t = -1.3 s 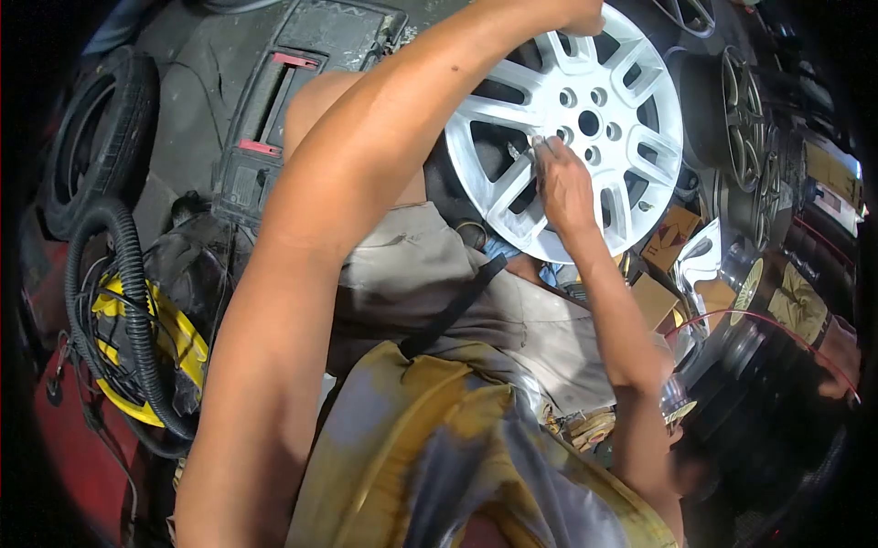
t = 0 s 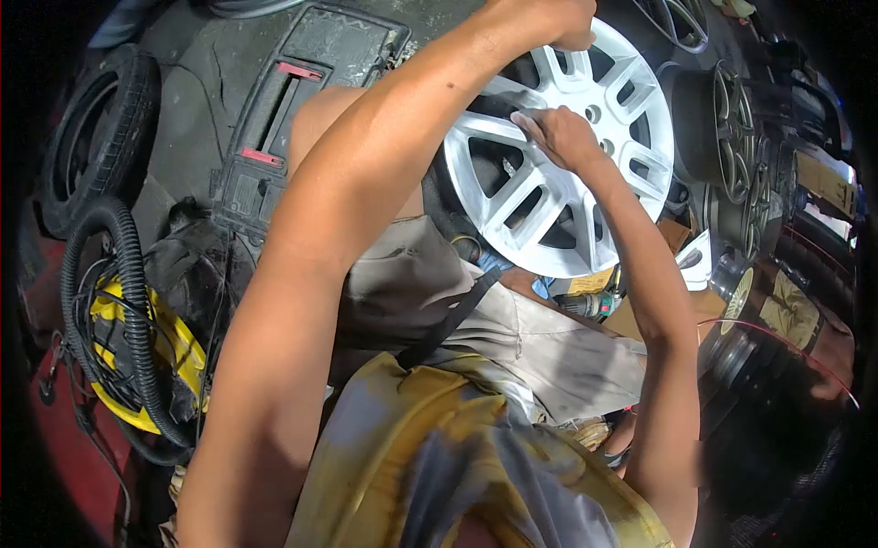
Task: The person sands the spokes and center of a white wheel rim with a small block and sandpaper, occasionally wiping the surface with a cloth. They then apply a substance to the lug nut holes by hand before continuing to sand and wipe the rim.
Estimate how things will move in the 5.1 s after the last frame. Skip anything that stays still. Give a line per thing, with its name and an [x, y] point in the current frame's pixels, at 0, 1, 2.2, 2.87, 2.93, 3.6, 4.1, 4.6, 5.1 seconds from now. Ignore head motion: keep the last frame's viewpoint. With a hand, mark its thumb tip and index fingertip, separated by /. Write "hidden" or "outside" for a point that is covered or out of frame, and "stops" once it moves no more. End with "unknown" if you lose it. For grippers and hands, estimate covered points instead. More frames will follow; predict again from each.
small piece of sandpaper: [523, 122] [531, 130] [520, 234] [490, 238] [482, 228] [470, 220] [458, 196] [445, 172] [448, 181]
left hand: [582, 31]/[563, 16] [580, 33]/[556, 21] [527, 125]/[508, 100] [531, 124]/[510, 97] [532, 124]/[510, 97] [553, 104]/[520, 80] unknown
right hand: [528, 126]/[520, 113] [530, 161]/[530, 127] [516, 253]/[512, 254] [489, 260]/[490, 240] [481, 254]/[484, 228] [488, 254]/[477, 217] unknown

